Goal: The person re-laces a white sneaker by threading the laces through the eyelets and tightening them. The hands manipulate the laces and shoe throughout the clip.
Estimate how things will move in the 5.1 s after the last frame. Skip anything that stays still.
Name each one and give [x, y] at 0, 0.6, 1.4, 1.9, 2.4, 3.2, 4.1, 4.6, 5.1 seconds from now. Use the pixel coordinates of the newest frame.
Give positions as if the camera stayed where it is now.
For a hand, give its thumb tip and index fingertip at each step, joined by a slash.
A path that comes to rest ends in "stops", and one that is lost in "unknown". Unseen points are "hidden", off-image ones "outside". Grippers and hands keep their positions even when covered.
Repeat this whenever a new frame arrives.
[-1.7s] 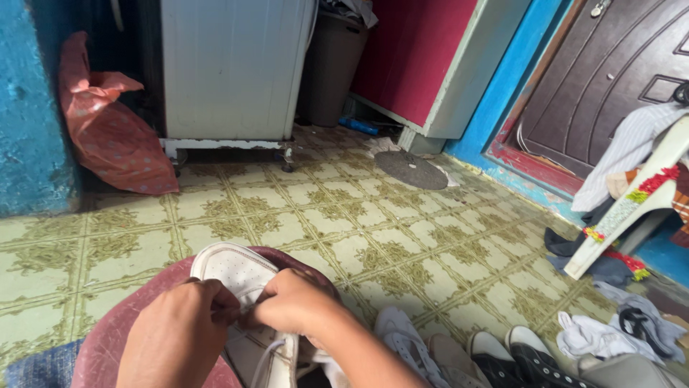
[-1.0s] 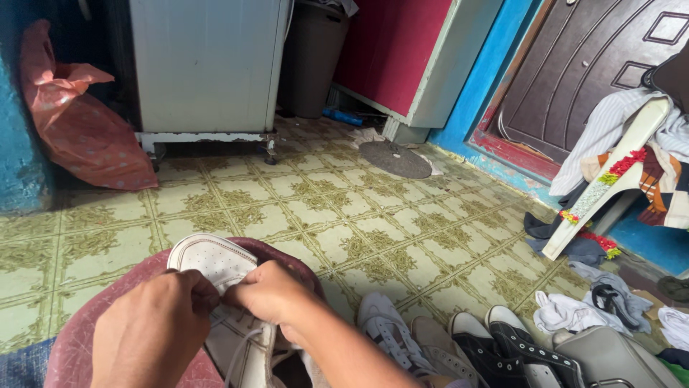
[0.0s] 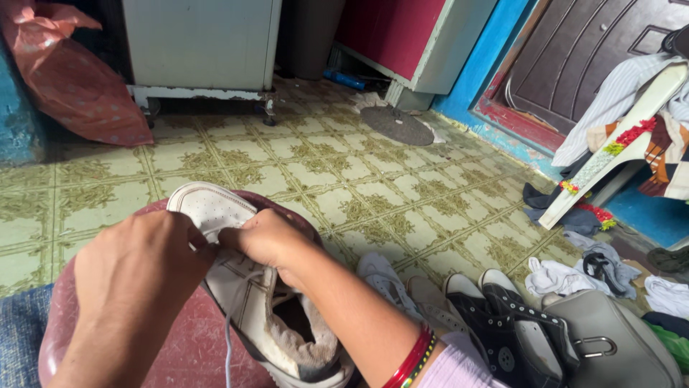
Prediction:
white sneaker: [253, 282] [247, 277] [234, 264] [233, 257] [234, 259] [233, 262] [245, 271] [241, 272] [247, 273]
white shoelace: [239, 272] [233, 267] [226, 262] [224, 260] [223, 248] [224, 257] [213, 263] [234, 269] [228, 261]
left hand: [204, 251]/[182, 254] [203, 253]/[187, 255] [197, 261]/[187, 260] [197, 252]/[193, 249] [205, 254]/[202, 250] [203, 253]/[194, 245] [206, 240]/[203, 234] [203, 243]/[195, 209] [219, 240]/[211, 222]

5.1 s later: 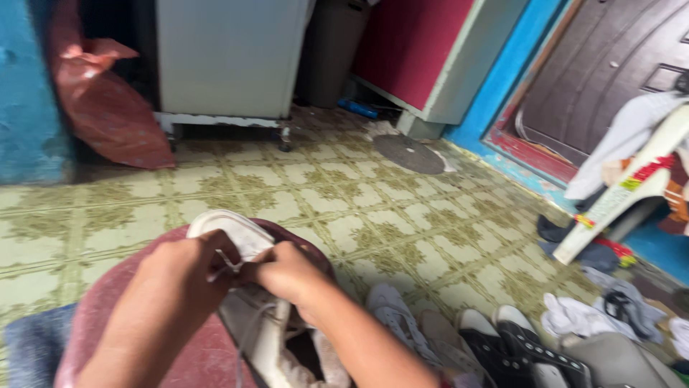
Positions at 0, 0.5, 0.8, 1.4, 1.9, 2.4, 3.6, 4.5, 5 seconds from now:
white shoelace: [243, 293] [235, 290] [235, 295] [238, 298] [237, 301] [236, 300] [227, 303] [227, 303] [229, 309]
left hand: [236, 272]/[229, 254] [224, 281]/[226, 269] [225, 281]/[226, 266] [227, 281]/[219, 276] [227, 284]/[212, 278] [228, 287]/[220, 272] [216, 296]/[208, 290] [220, 297]/[215, 285] [218, 304]/[228, 285]
right hand: [236, 276]/[243, 280] [234, 276]/[238, 275] [238, 273]/[242, 276] [246, 282]/[238, 272] [248, 285]/[238, 272] [254, 291]/[238, 277] [245, 296]/[235, 282] [246, 297]/[235, 285] [245, 300]/[232, 289]

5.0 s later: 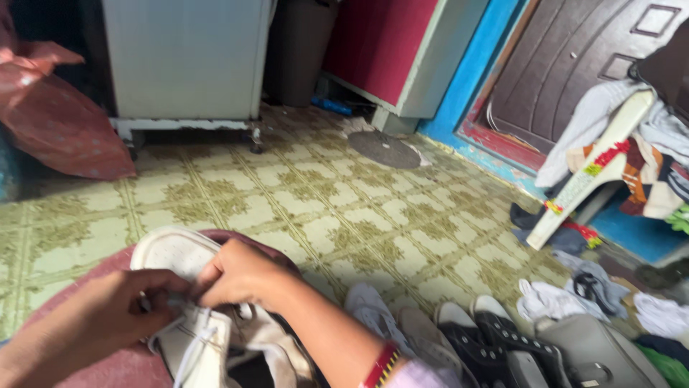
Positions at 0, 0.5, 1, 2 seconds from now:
left hand: [175, 314]/[185, 293] [177, 309]/[181, 299] [172, 309]/[172, 287] [156, 306]/[159, 280]

